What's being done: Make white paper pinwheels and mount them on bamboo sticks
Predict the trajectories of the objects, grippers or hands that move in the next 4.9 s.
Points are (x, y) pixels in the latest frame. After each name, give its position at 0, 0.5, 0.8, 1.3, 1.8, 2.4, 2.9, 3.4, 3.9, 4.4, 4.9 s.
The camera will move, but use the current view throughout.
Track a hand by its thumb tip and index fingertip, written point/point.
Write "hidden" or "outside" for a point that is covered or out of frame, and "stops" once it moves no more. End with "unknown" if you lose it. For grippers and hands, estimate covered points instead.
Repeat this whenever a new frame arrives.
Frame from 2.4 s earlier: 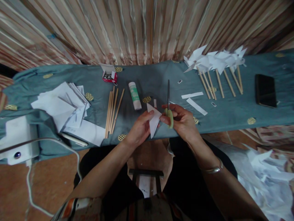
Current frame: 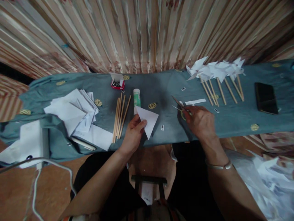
creased white paper square: (149, 120) (149, 122) (150, 123) (150, 123) (164, 117) (168, 128) (167, 130) (167, 128) (162, 128) stops
left hand: (148, 121)/(147, 115) (149, 125)/(152, 118) (148, 122)/(152, 117) (148, 123)/(152, 117) (156, 126)/(149, 105) (162, 132)/(164, 131) (161, 139)/(164, 133) (160, 137)/(163, 136) (157, 133)/(159, 123) (156, 132)/(157, 127) (156, 131)/(156, 127)
right hand: (183, 112)/(182, 111) (157, 123)/(155, 117) (155, 129)/(154, 119) (156, 126)/(153, 119) (166, 116)/(165, 118) (172, 123)/(171, 117) (181, 138)/(167, 128) (174, 137)/(169, 136) (168, 126)/(168, 128) (166, 124)/(168, 127) (165, 123)/(168, 127)

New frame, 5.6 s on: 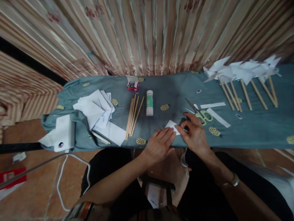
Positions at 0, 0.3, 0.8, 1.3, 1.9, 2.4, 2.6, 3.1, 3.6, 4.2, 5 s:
creased white paper square: (172, 128) (174, 128) (173, 130) (174, 130) (177, 123) (177, 121) (179, 121) (183, 124) (185, 117) (182, 113) (168, 103)
green-handled scissors: (199, 113) (199, 113) (199, 113) (199, 113) (199, 113) (199, 113) (199, 113) (198, 113) (193, 110) (192, 112) (181, 112)
left hand: (175, 149)/(176, 134) (173, 148)/(176, 133) (161, 146)/(163, 137) (159, 147)/(163, 137) (160, 139)/(160, 129) (159, 115)/(166, 128) (165, 121)/(166, 125) (177, 124)/(171, 124) (181, 119)/(175, 114) (177, 114)/(171, 115) (167, 106)/(160, 103)
right hand: (177, 126)/(181, 130) (177, 130)/(180, 123) (191, 129)/(188, 126) (186, 131)/(186, 131) (191, 129)/(191, 131) (193, 135)/(192, 137) (196, 135)/(195, 136) (213, 122)/(207, 114) (203, 117)/(202, 112) (204, 114)/(202, 111) (191, 120)/(188, 112)

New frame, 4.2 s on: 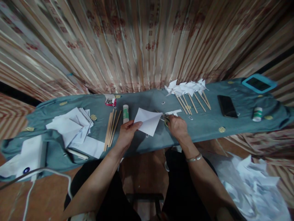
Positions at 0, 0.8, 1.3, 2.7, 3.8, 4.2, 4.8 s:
creased white paper square: (147, 121) (136, 114) (135, 113) (134, 112) (136, 113) (137, 114) (138, 115)
green-handled scissors: (165, 120) (155, 121) (156, 130) (154, 138) stops
left hand: (143, 122)/(141, 124) (134, 116)/(131, 115) (130, 115)/(129, 115) (129, 115)/(129, 117) (131, 116)/(130, 119) (131, 117)/(130, 121) (133, 117)/(132, 121)
right hand: (169, 120)/(168, 118) (154, 125)/(155, 120) (154, 131)/(148, 129) (148, 143)/(144, 138) stops

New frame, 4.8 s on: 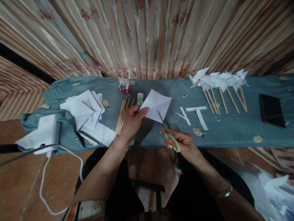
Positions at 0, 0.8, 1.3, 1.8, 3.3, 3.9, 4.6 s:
creased white paper square: (156, 106) (157, 107) (157, 108) (158, 108) (170, 131) (169, 133) (169, 117)
green-handled scissors: (168, 133) (168, 133) (167, 133) (167, 133) (193, 119) (182, 122) (185, 114)
left hand: (150, 108)/(148, 112) (151, 109)/(149, 113) (151, 110)/(149, 115) (152, 110)/(149, 115) (163, 129)/(161, 132) (163, 127)/(162, 121) (173, 130)/(169, 125)
right hand: (166, 140)/(161, 132) (166, 140)/(161, 132) (165, 139)/(161, 132) (165, 139)/(161, 132) (182, 128)/(186, 115) (172, 131)/(177, 123) (174, 119)/(177, 115)

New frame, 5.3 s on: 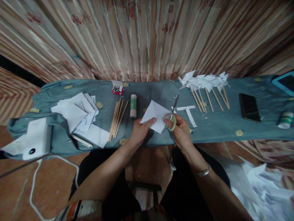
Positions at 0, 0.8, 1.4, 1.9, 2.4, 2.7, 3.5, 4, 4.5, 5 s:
creased white paper square: (156, 116) (146, 105) (147, 105) (148, 107) (148, 106) (147, 106) (149, 108) stops
green-handled scissors: (173, 115) (158, 138) (157, 137) (157, 136) (157, 135) stops
left hand: (158, 119)/(153, 121) (146, 107)/(144, 108) (147, 107)/(145, 109) (148, 109)/(146, 110) (147, 109)/(145, 109) (147, 108)/(145, 109) (148, 110)/(146, 110) stops
right hand: (162, 120)/(166, 118) (153, 146)/(150, 138) (152, 143)/(151, 137) (152, 143)/(151, 136) (152, 142)/(151, 136) (152, 143)/(151, 136) (151, 141)/(152, 136) stops

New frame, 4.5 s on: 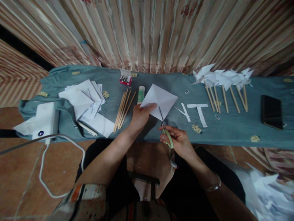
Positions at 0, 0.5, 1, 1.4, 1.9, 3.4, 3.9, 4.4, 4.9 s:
creased white paper square: (158, 102) (159, 102) (159, 102) (152, 96) (165, 115) (162, 99) (160, 96) (163, 99) (162, 100)
green-handled scissors: (165, 129) (166, 129) (166, 129) (168, 130) (189, 112) (180, 121) (171, 128) stops
left hand: (157, 104)/(155, 106) (158, 105)/(155, 106) (158, 105)/(156, 106) (152, 98)/(150, 99) (164, 118)/(160, 118) (158, 103)/(155, 104) (155, 100)/(153, 101) (158, 103)/(157, 104) (158, 103)/(156, 104)
right hand: (158, 137)/(158, 131) (158, 136)/(158, 131) (158, 136)/(159, 131) (161, 137)/(160, 131) (181, 116)/(180, 112) (178, 123)/(172, 119) (171, 135)/(162, 130) stops

